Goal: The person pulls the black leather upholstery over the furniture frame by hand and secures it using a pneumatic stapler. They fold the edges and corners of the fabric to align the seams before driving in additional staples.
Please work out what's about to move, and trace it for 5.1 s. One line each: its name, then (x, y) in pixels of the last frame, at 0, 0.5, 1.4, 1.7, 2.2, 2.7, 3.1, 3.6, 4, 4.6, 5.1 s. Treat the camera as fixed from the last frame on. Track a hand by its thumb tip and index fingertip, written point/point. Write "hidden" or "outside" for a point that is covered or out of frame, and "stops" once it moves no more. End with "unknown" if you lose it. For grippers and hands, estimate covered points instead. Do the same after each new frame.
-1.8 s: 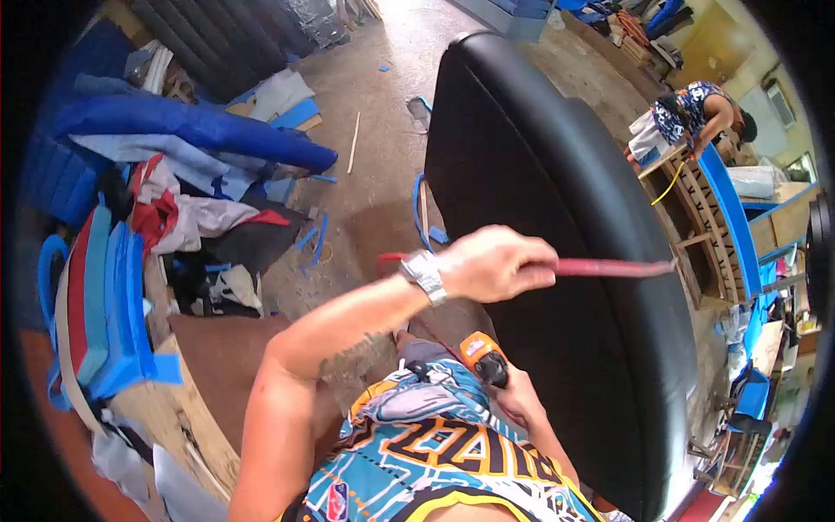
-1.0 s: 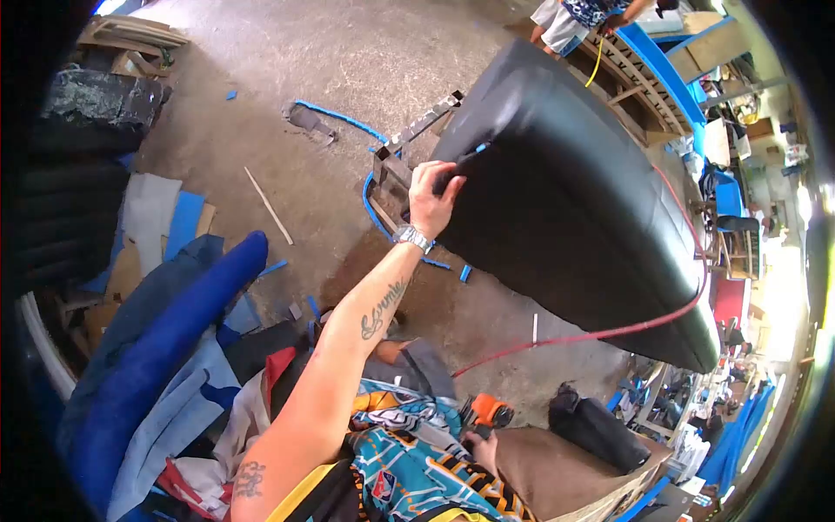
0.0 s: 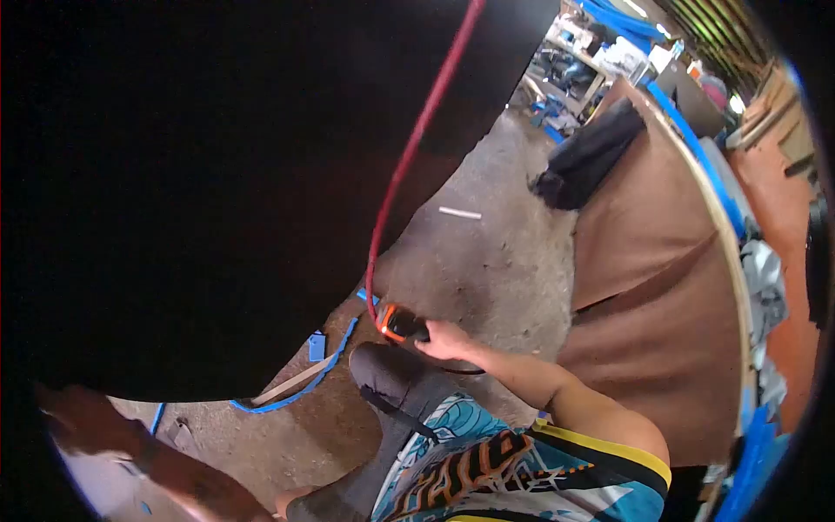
orange pneumatic stapler: (402, 325) (456, 312) (580, 168) (564, 34) hidden hidden hidden hidden (120, 366) (108, 423) (106, 429)
red air hose: (415, 141) (415, 141) (321, 198) (318, 196) (308, 202) (309, 198) (310, 198) (308, 204) (307, 225) (300, 252) (304, 261)
right hand: (417, 343)/(424, 331) (449, 327)/(453, 323) (533, 250)/(514, 214) (460, 236)/(461, 142) unknown

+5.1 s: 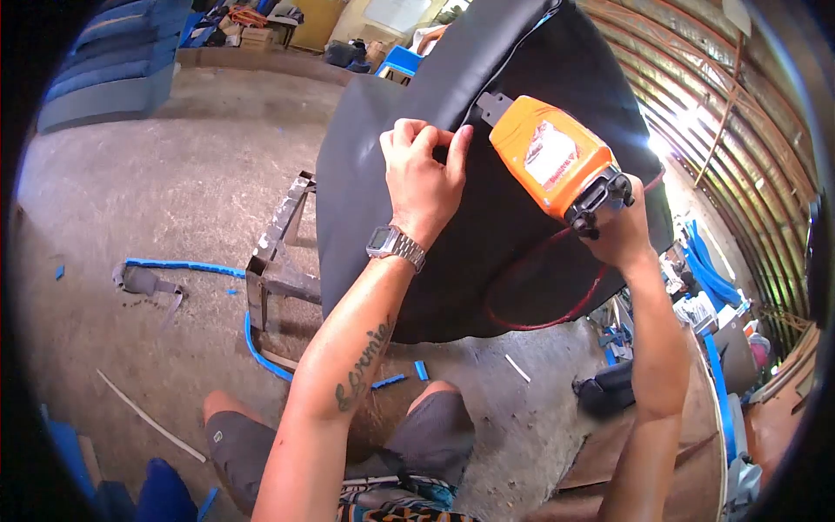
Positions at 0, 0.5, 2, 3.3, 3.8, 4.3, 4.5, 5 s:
orange pneumatic stapler: (555, 162) (499, 292) (448, 275) (394, 349) (384, 336) (382, 345) (389, 364) (363, 363)
red air hose: (509, 271) (601, 227) (601, 225) (530, 270) (528, 270) (526, 272) (520, 283) (493, 297)
left hand: (466, 136)/(449, 144) (421, 226)/(403, 218) (413, 216)/(403, 216) (368, 283)/(360, 283) (368, 282)/(362, 283) (365, 296)/(356, 292) (351, 320)/(342, 315) (345, 315)/(340, 314)
right hand: (569, 210)/(566, 179) (527, 303)/(538, 257) (500, 289)/(500, 243) (431, 347)/(424, 319) (426, 335)/(416, 308) (424, 337)/(416, 313) (426, 361)/(420, 337) (405, 363)/(390, 339)

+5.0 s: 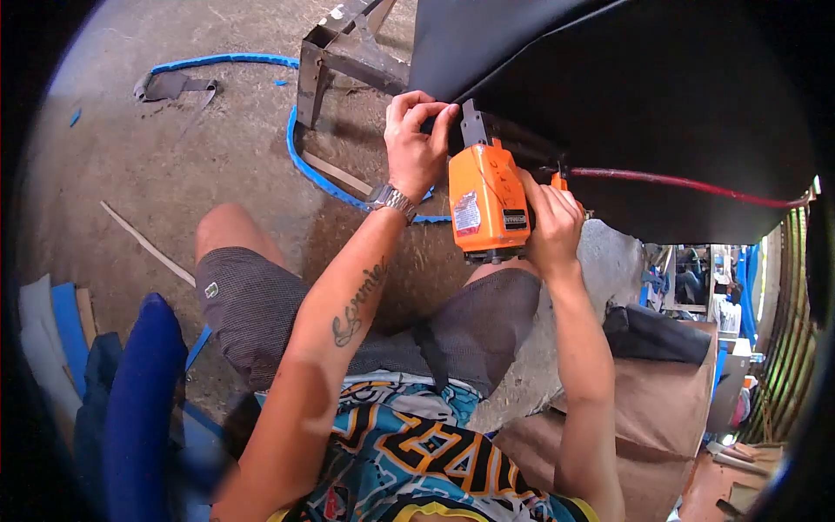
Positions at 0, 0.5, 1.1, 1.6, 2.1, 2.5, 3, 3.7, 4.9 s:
orange pneumatic stapler: (489, 196) (491, 183) (442, 258) (418, 269) (419, 280) (420, 293) (420, 293) (412, 277) (632, 258)
red air hose: (678, 183) (697, 183) hidden hidden hidden hidden hidden hidden (785, 194)
right hand: (520, 212)/(520, 168) (526, 195)/(518, 167) (432, 276)/(444, 251) (412, 287)/(426, 270) unknown

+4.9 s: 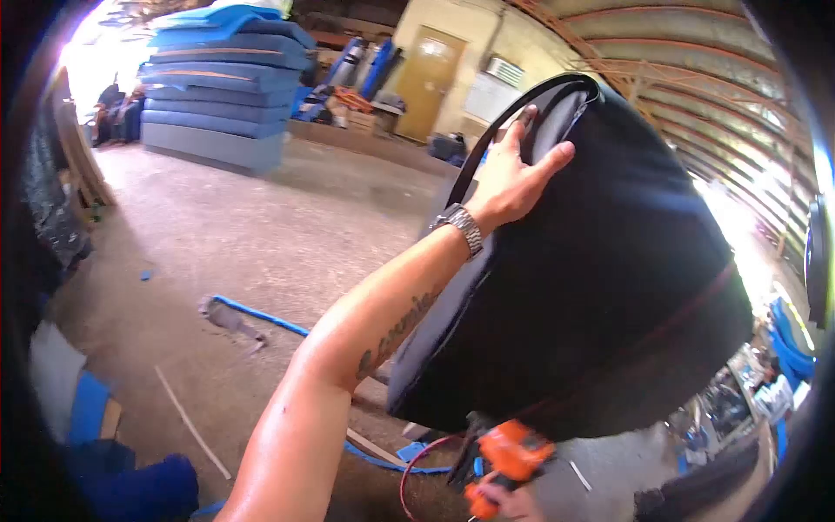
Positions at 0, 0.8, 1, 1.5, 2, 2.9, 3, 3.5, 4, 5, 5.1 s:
orange pneumatic stapler: (506, 459) (643, 168) (623, 158) (654, 163) (638, 156) hidden hidden hidden hidden (420, 467) (415, 465)
red air hose: (594, 365) (593, 336) (591, 335) (606, 330) (600, 335) (686, 398) (686, 398) (686, 398) (686, 398) (465, 469) (464, 471)
black leather trim strip: (485, 141) (501, 137) (501, 138) (501, 142) (493, 146) (433, 118) (665, 123) (423, 430) (413, 369) (431, 388) (428, 391)
left hand: (569, 150)/(522, 111) (564, 146)/(528, 112) (564, 147)/(528, 114) (563, 146)/(531, 113) (564, 146)/(531, 112) outside (805, 190)/(788, 182) (437, 411)/(478, 400) (402, 442)/(407, 434) (389, 424)/(382, 421) (389, 424)/(383, 420)
right hand: (482, 491)/(484, 482) (672, 257)/(674, 232) (666, 247)/(666, 217) (692, 254)/(690, 222) (673, 243)/(673, 213) outside outside outside outside (425, 481)/(431, 484) (421, 481)/(427, 483)

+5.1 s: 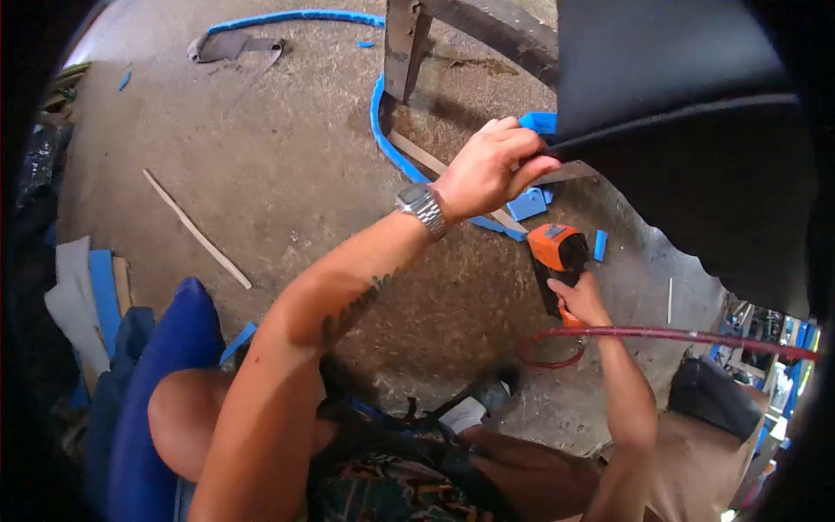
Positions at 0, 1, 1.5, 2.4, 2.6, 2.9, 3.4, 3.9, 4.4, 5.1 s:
orange pneumatic stapler: (558, 261) (513, 257) (503, 273) (517, 263) (505, 264) (502, 302) (551, 353) stops
red air hose: (665, 334) (215, 206) (348, 285) (413, 412) (567, 398) (611, 155) (695, 260) stops
black leather trim strip: (652, 120) (581, 120) (527, 85) outside outside hidden hidden hidden (748, 144) (671, 140)
left hand: (555, 176)/(539, 164) (550, 166)/(533, 150) (528, 135)/(519, 134) (483, 93)/(483, 91) (471, 106)/(473, 90) unknown
right hand: (551, 283)/(556, 285) (526, 269)/(509, 244) (518, 282)/(500, 254) (531, 271)/(516, 237) (521, 272)/(501, 243) (512, 301)/(504, 292) (553, 360)/(548, 351) (572, 300)/(597, 302) (572, 173)/(548, 175) (558, 164)/(535, 170)

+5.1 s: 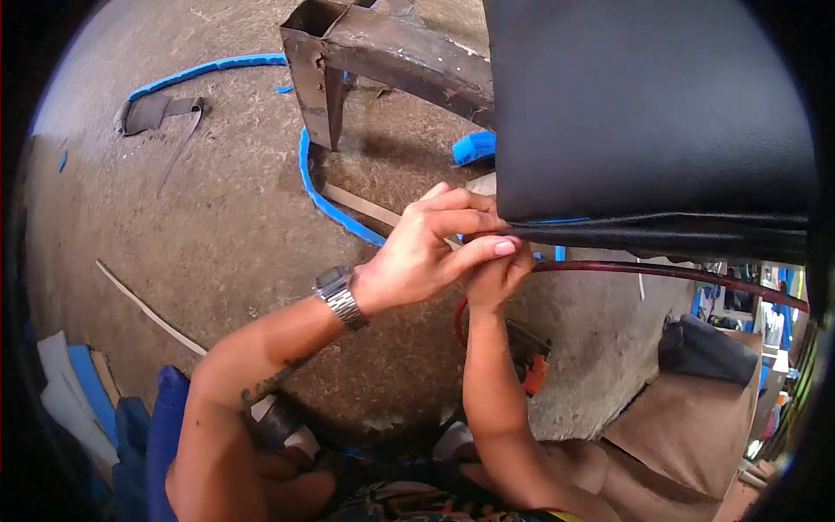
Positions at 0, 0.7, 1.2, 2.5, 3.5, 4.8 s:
orange pneumatic stapler: (527, 363) (527, 363) (527, 363) (527, 363) (457, 335) (476, 337)
red air hose: (652, 269) (652, 269) (652, 269) (652, 269) (462, 507) (468, 509)
black leather trim strip: (639, 235) (647, 229) (667, 211) (573, 86) (547, 54) (485, 11)
left hand: (503, 254)/(497, 230) (499, 238)/(482, 226) (493, 232)/(477, 220) (487, 212)/(494, 204) (478, 201)/(482, 193) (443, 179)/(454, 169)
right hand: (503, 231)/(478, 236) (508, 246)/(487, 229) (501, 236)/(488, 228) (530, 381)/(520, 383) (472, 347)/(456, 349) (490, 333)/(489, 319)

